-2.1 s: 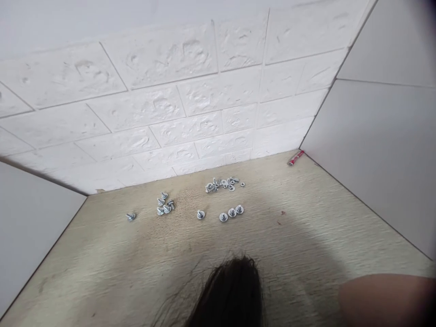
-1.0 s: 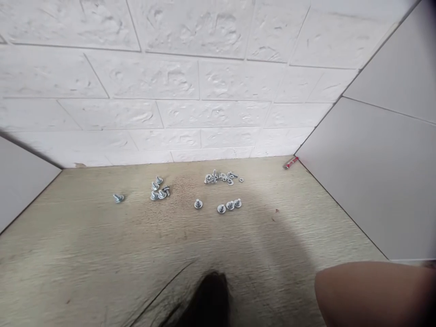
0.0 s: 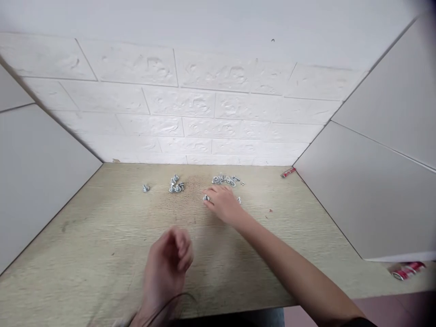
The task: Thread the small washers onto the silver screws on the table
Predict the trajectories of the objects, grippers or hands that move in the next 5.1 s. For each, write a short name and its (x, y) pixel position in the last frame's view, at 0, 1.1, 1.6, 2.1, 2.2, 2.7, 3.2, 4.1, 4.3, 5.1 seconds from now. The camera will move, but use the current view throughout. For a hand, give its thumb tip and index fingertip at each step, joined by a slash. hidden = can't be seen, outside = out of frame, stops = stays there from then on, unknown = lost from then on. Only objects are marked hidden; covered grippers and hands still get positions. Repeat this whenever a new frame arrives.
silver screw: hidden hidden hidden hidden hidden (208, 185) (213, 192) (212, 194) (212, 193) (208, 191)
left hand: (179, 221)/(187, 236) (213, 194)/(214, 199) (213, 199)/(218, 197) (214, 197)/(218, 199) (215, 199)/(216, 200) (211, 193)/(207, 179) (215, 192)/(217, 198) (215, 196)/(217, 200) (215, 196)/(217, 200) (212, 193)/(214, 197)
right hand: (204, 200)/(204, 198) (201, 180)/(200, 184) unknown

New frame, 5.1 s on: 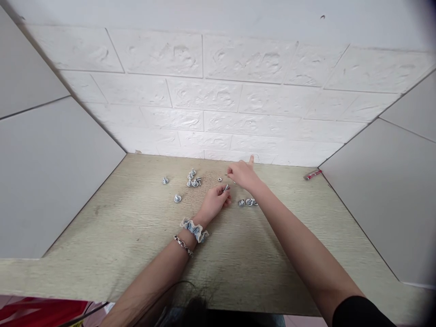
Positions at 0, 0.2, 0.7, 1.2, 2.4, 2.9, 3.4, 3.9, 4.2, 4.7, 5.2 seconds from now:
silver screw: (226, 188) (227, 188) (228, 188) (227, 189) (226, 189) (232, 192) (237, 198) (226, 187) (219, 181) (228, 193) (220, 188)
small silver washer: (226, 174) (231, 184) (229, 187) hidden hidden hidden hidden hidden hidden hidden hidden
small silver nut: (219, 179) (219, 179) (219, 179) (219, 179) (228, 182) (233, 191) hidden hidden hidden hidden hidden
left hand: (230, 190)/(232, 195) (234, 193)/(236, 193) (228, 192)/(233, 194) (230, 192)/(233, 181) (229, 193)/(233, 194) (231, 196)/(237, 189) (236, 200)/(240, 201) (239, 202)/(241, 207) (226, 186)/(226, 188) (228, 187)/(236, 190) (238, 194)/(236, 182)
right hand: (230, 174)/(230, 178) (234, 181)/(234, 186) (232, 193)/(231, 196) (233, 191)/(229, 191) (230, 183)/(227, 182) (236, 192)/(230, 190) (235, 190)/(241, 198) (231, 193)/(231, 175) (237, 195)/(223, 193) (241, 200)/(234, 211) (235, 198)/(224, 182)

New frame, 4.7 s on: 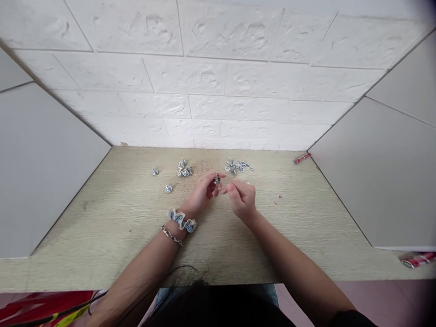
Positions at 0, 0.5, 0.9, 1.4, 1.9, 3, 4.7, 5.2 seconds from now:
silver screw: (217, 180) (209, 176) (204, 173) (205, 173) (207, 174) (208, 177) (193, 192) (193, 192)
left hand: (216, 173)/(225, 176) (226, 180)/(225, 169) (204, 167)/(202, 158) (228, 183)/(228, 171) (206, 166)/(203, 159) (207, 169)/(202, 161) unknown
right hand: (228, 185)/(222, 196) (223, 183)/(212, 170) (218, 200)/(219, 211) (223, 185)/(222, 166) (230, 186)/(221, 202) (223, 183)/(221, 191) (207, 199)/(200, 197) (207, 199)/(201, 198)

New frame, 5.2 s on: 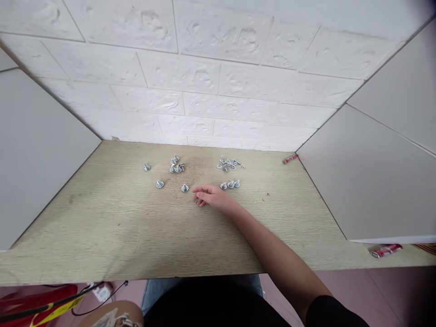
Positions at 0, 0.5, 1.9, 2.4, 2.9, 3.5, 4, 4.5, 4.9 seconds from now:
small silver nut: (243, 166) (243, 166) hidden (241, 166) (236, 164) (213, 172) hidden hidden hidden
right hand: (197, 195)/(192, 194) (199, 193)/(194, 193) (212, 172)/(212, 176) (243, 169)/(241, 166) (235, 166)/(233, 164) (216, 175)/(208, 174) (216, 171)/(218, 174) (219, 170)/(205, 164) (236, 164)/(221, 172)

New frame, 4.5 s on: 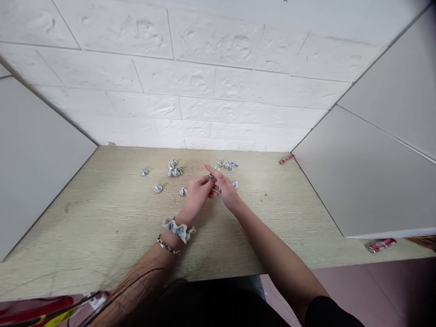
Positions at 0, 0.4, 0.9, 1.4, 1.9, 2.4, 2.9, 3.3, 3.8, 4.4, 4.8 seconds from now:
silver screw: (212, 176) (210, 174) (206, 174) (201, 174) (200, 173) (199, 171) (210, 178) (212, 175) (215, 172) (209, 178) (204, 186)
left hand: (217, 177)/(218, 185) (216, 174)/(216, 174) (218, 177)/(207, 164) (202, 168)/(186, 161) (220, 179)/(209, 164) (198, 163)/(178, 155) (211, 171)/(196, 157) (215, 175)/(202, 161) (219, 177)/(217, 168) (208, 169)/(210, 174) (170, 165)/(179, 168)
right hand: (218, 173)/(204, 167) (235, 166)/(220, 174) (221, 171)/(209, 167) (222, 173)/(216, 192) (225, 169)/(213, 171) (245, 165)/(235, 189) (216, 173)/(211, 173) (211, 180)/(206, 180) (218, 170)/(214, 172) (214, 176)/(212, 181) (204, 186)/(204, 187)

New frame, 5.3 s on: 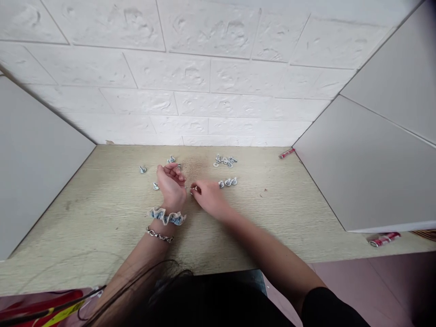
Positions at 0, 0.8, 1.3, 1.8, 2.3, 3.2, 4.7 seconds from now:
silver screw: hidden hidden hidden (214, 161) (204, 168) (200, 167) (198, 166)
flat silver washer: (216, 163) (216, 163) (216, 163) hidden hidden (215, 168) (208, 178)
left hand: (161, 166)/(175, 167) (172, 161)/(188, 167) (178, 161)/(193, 168) (210, 173)/(206, 166) (211, 170)/(210, 179) (208, 169)/(210, 172) (204, 166)/(207, 169)
right hand: (192, 190)/(192, 190) (233, 158)/(227, 158) (229, 160)/(224, 160) (217, 169)/(209, 165) (213, 172)/(213, 164) (212, 179)/(213, 170) (208, 184)/(210, 187)

